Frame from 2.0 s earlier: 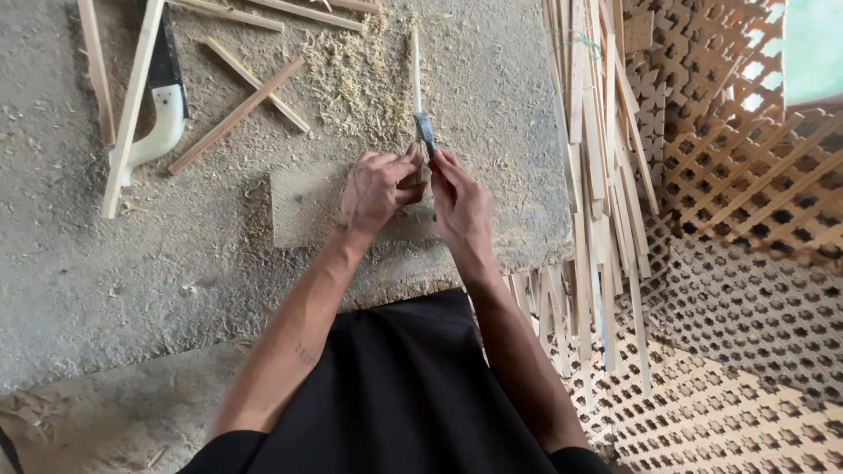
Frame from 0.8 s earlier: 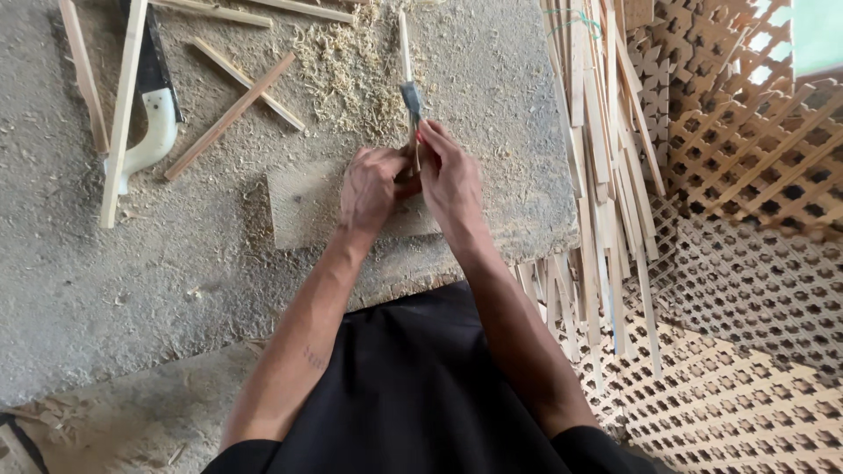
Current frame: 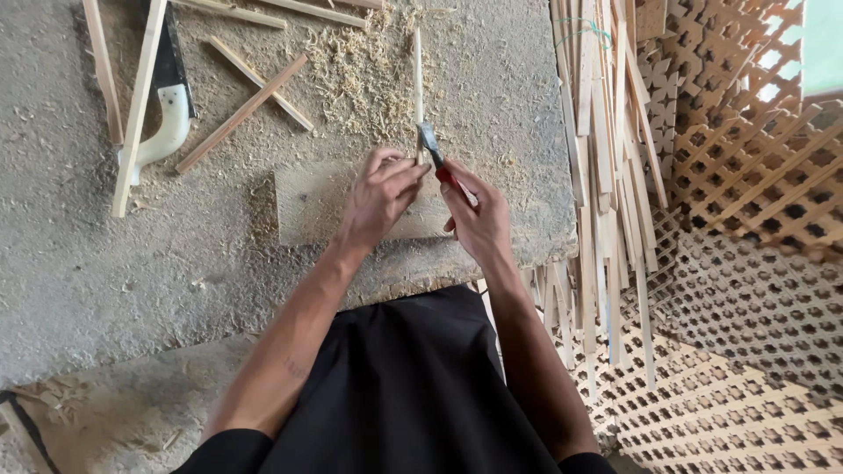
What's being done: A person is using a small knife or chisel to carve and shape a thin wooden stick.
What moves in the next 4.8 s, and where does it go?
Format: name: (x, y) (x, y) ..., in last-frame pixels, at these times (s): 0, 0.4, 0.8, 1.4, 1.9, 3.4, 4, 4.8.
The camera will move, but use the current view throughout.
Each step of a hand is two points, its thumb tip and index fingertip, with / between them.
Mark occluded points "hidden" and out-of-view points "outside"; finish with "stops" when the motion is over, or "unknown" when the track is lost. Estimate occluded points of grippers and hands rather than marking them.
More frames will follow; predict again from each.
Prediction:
thin pale wooden stick: (419, 103) (410, 114) (412, 117) (405, 122) (403, 123) (400, 112) stops
red-handled carving knife: (437, 161) (438, 171) (447, 163) (440, 167) (440, 165) (424, 141) (425, 151) (425, 158)
left hand: (419, 185)/(427, 168) (420, 195)/(428, 178) (424, 178)/(424, 159) (418, 168)/(398, 144) (420, 169)/(406, 182) (410, 172)/(400, 188) stops
right hand: (448, 188)/(447, 165) (453, 199)/(450, 174) (458, 193)/(460, 164) (449, 195)/(451, 164) (449, 192)/(450, 161) (430, 163)/(426, 140) (433, 176)/(432, 150) (433, 183)/(431, 158)

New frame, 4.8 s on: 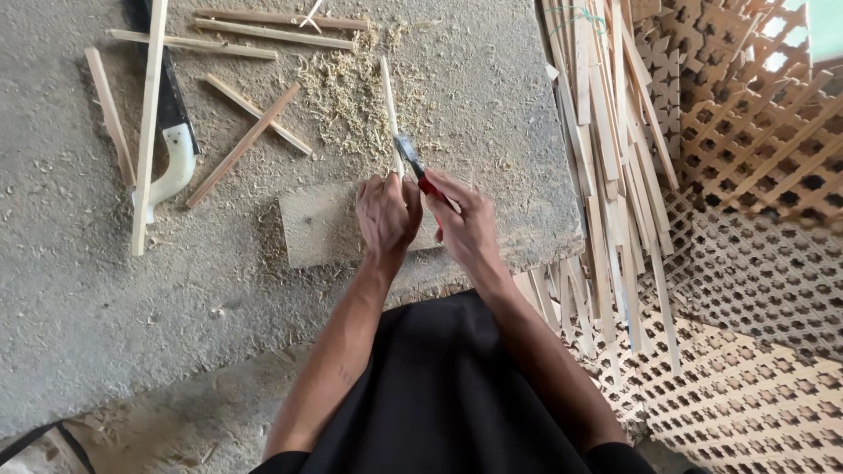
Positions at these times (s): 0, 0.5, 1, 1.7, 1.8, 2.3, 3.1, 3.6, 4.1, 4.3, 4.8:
red-handled carving knife: (420, 174) (420, 176) (414, 160) (414, 160) (414, 169) (414, 160) (409, 141) (422, 162) (423, 171) (422, 171) (419, 164)
left hand: (409, 182)/(403, 200) (406, 184)/(401, 203) (407, 182)/(401, 203) (409, 183)/(404, 201) (410, 182)/(405, 199) (407, 180)/(402, 198) (409, 181)/(405, 200) (437, 198)/(425, 197) (399, 172)/(414, 204) stops
right hand: (430, 198)/(427, 173) (435, 205)/(429, 179) (424, 183)/(418, 159) (421, 181)/(415, 159) (425, 193)/(419, 170) (423, 179)/(418, 157) (414, 159)/(409, 137) (432, 182)/(425, 161) (433, 198)/(427, 172) (435, 195)/(431, 173) (430, 190)/(425, 164)

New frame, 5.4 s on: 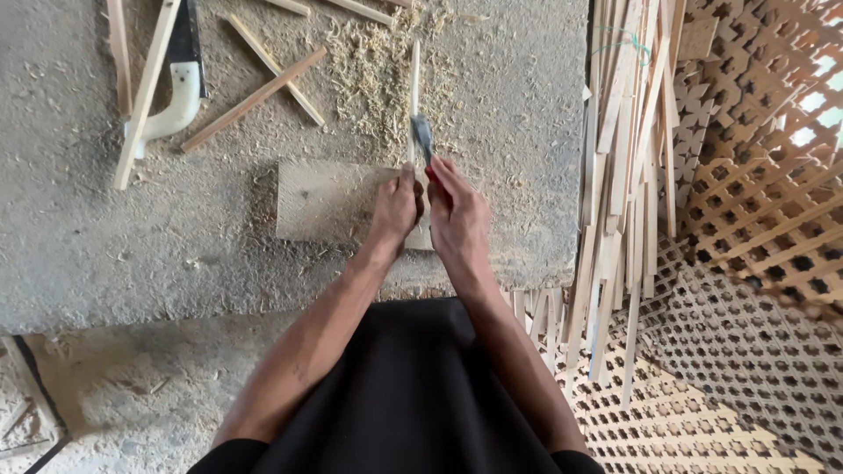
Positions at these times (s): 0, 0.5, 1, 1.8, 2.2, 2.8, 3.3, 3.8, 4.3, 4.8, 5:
red-handled carving knife: (428, 157) (426, 133) (427, 166) (424, 156) (424, 156) (425, 162) (427, 154) stops
right hand: (430, 186)/(430, 158) (435, 160)/(430, 134) (433, 197)/(428, 170) (430, 187)/(424, 160) (432, 181)/(429, 156) (429, 183)/(422, 159) (437, 176)/(429, 155) (432, 175)/(426, 150) stops

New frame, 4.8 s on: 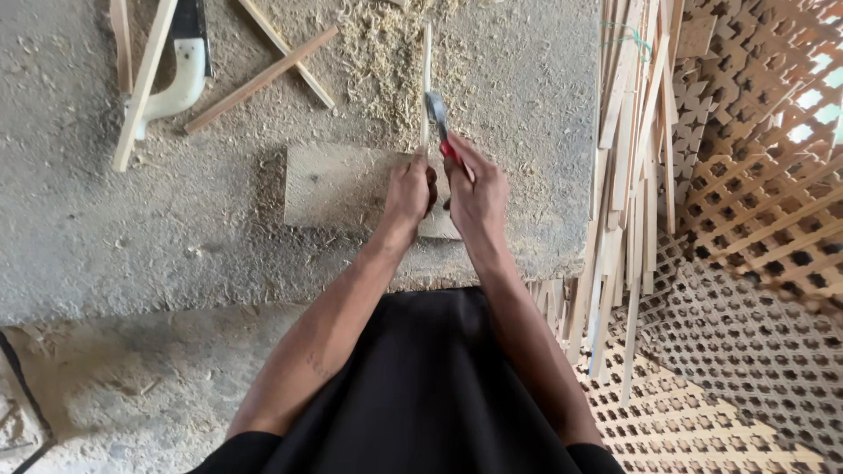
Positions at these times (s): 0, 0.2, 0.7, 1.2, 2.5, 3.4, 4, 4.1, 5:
red-handled carving knife: (443, 133) (441, 136) (437, 138) (437, 114) (430, 136) (433, 122) (436, 127) (433, 126) (434, 115)
right hand: (449, 157)/(442, 135) (447, 162)/(440, 138) (443, 159)/(438, 139) (441, 136)/(441, 116) (436, 166)/(432, 142) (440, 150)/(437, 126) (441, 155)/(436, 130) (438, 156)/(433, 127) (439, 144)/(436, 114)

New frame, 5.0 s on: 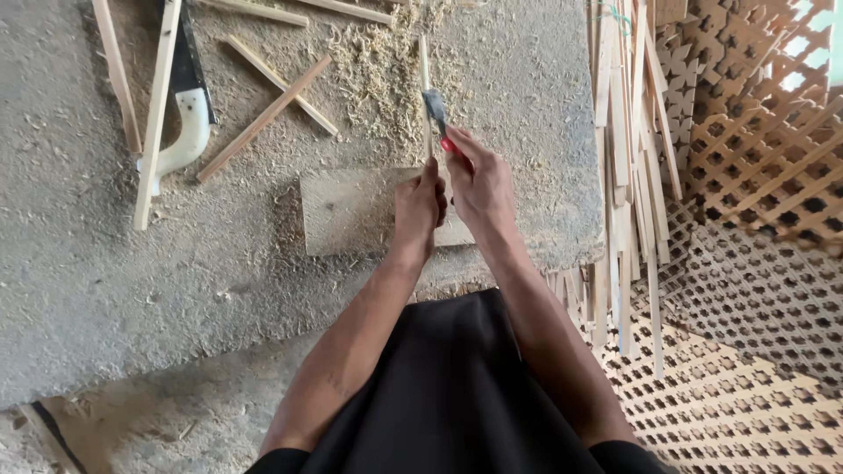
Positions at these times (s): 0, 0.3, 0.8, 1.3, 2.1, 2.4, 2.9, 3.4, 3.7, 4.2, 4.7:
red-handled carving knife: (443, 129) (441, 132) (439, 110) (441, 122) (444, 132) (446, 101) (442, 133) (439, 123) (440, 129) (445, 116) (442, 86)
right hand: (451, 156)/(444, 128) (449, 156)/(442, 132) (453, 134)/(442, 114) (452, 144)/(444, 124) (454, 158)/(446, 135) (455, 124)/(449, 105) (450, 157)/(441, 137) (447, 148)/(438, 126) (449, 157)/(437, 134) (455, 141)/(448, 118) (452, 112)/(445, 88)

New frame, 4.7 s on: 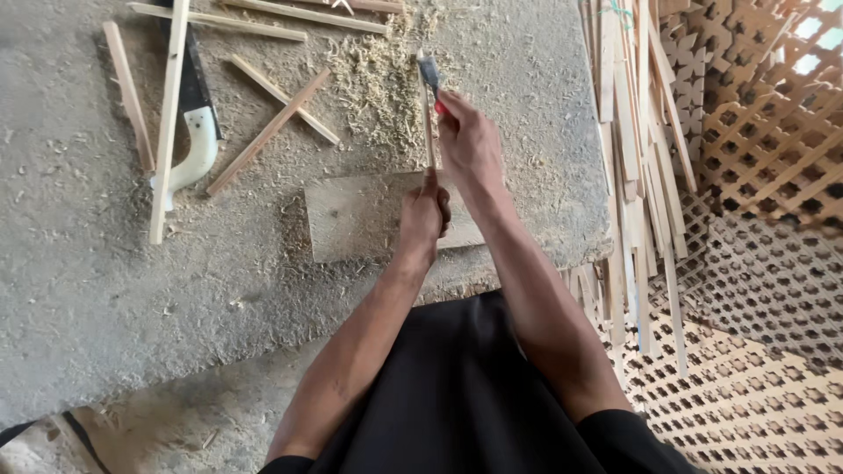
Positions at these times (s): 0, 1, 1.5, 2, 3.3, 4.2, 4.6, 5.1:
red-handled carving knife: (436, 93) (436, 129) (438, 124) (434, 100) (433, 122) (435, 102) (437, 112) (437, 121)
left hand: (427, 170)/(444, 208) (425, 171)/(440, 209) (421, 167)/(432, 208) (423, 171)/(434, 205) (421, 168)/(430, 212) (421, 165)/(426, 209) (419, 166)/(425, 208) (425, 170)/(440, 209)
right hand: (447, 118)/(439, 95) (447, 156)/(436, 130) (453, 143)/(443, 125) (446, 116)/(438, 101) (447, 143)/(435, 124) (445, 124)/(437, 104) (447, 133)/(439, 113) (450, 141)/(440, 122)

